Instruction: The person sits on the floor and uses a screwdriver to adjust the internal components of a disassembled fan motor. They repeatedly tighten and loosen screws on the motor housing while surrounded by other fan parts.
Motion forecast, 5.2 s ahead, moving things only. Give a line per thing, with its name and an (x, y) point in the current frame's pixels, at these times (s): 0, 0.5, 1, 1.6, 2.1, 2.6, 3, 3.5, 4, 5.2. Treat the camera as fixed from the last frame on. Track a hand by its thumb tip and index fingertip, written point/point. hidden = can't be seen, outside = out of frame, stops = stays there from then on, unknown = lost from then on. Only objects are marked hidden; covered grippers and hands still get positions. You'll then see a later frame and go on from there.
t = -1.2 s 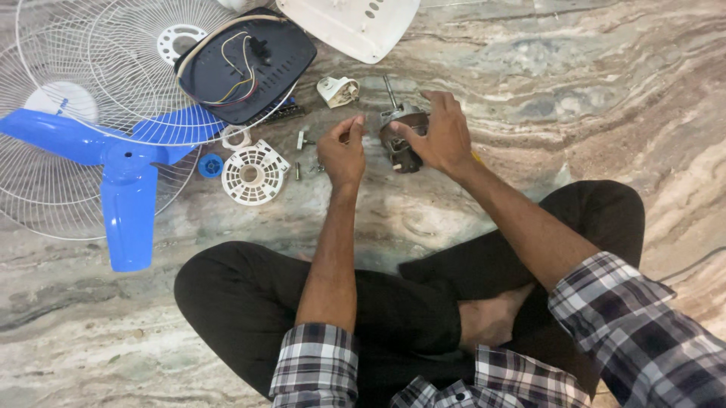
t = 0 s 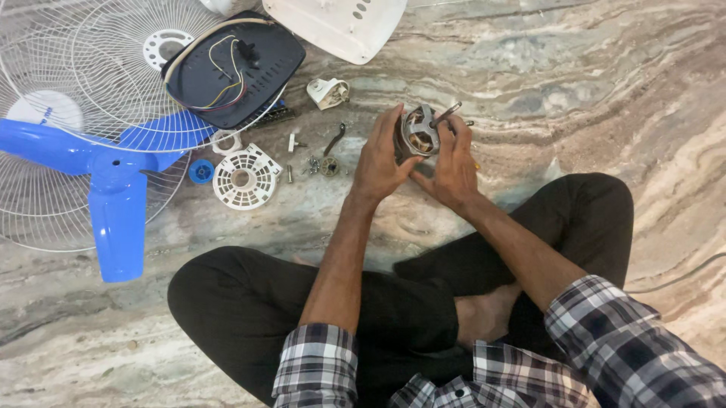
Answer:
metal fan motor: (419, 133) (410, 143) (410, 140) (406, 136) (398, 116) (395, 121) (398, 122) (409, 125) stops
yellow-handled screwdriver: (475, 164) (475, 164) (475, 164) (475, 164) (475, 164) (475, 164) (475, 164) (475, 164) (475, 164) (466, 88)
left hand: (422, 160)/(401, 103) (406, 172)/(400, 119) (403, 170)/(395, 120) (393, 164)/(380, 116) (359, 124)/(352, 106) (304, 108)/(301, 105) (314, 119)/(305, 117) (322, 124)/(309, 120) (337, 144)/(334, 138) (363, 144)/(351, 144)
right hand: (412, 170)/(441, 119) (412, 183)/(427, 134) (422, 173)/(448, 122) (444, 152)/(443, 140) (436, 118)/(438, 116) (430, 116)/(432, 117) (433, 124)/(433, 123) (440, 132)/(438, 121) (402, 161)/(404, 143) (460, 99)/(473, 89)

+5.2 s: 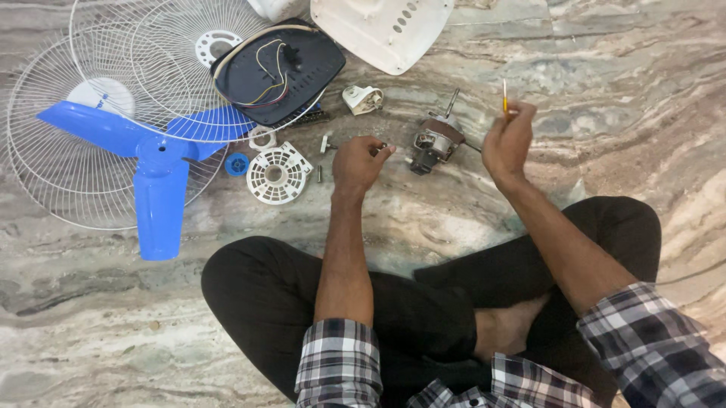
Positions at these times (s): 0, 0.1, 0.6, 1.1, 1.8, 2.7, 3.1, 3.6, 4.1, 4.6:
yellow-handled screwdriver: (505, 102) (466, 89) (379, 99) (405, 145) (430, 125) (462, 164) (464, 166) (463, 166) (465, 166) (455, 167)
white plastic neck bracket: (362, 99) (362, 99) (364, 100) (385, 128) (409, 109) (441, 146) (443, 147) (439, 148) (441, 147) (431, 155)
dark metal link arm with round crank: (378, 151) (378, 151) (377, 154) (368, 150) (385, 161) (426, 170) (428, 171) (426, 172) (426, 172) (417, 176)
left hand: (394, 149)/(382, 148) (394, 150)/(381, 151) (387, 156)/(382, 149) (379, 157)/(374, 140) (398, 156)/(398, 147) (430, 172)/(420, 167) (433, 173)/(422, 167) (432, 174)/(422, 162) (432, 174)/(420, 163) (424, 172)/(420, 164)
right hand: (496, 112)/(510, 103) (453, 105)/(470, 90) (379, 112)/(378, 96) (393, 144)/(404, 134) (421, 130)/(431, 115) (444, 166)/(448, 163) (444, 166)/(451, 167) (442, 168)/(448, 167) (443, 167)/(450, 167) (435, 171)/(439, 171)

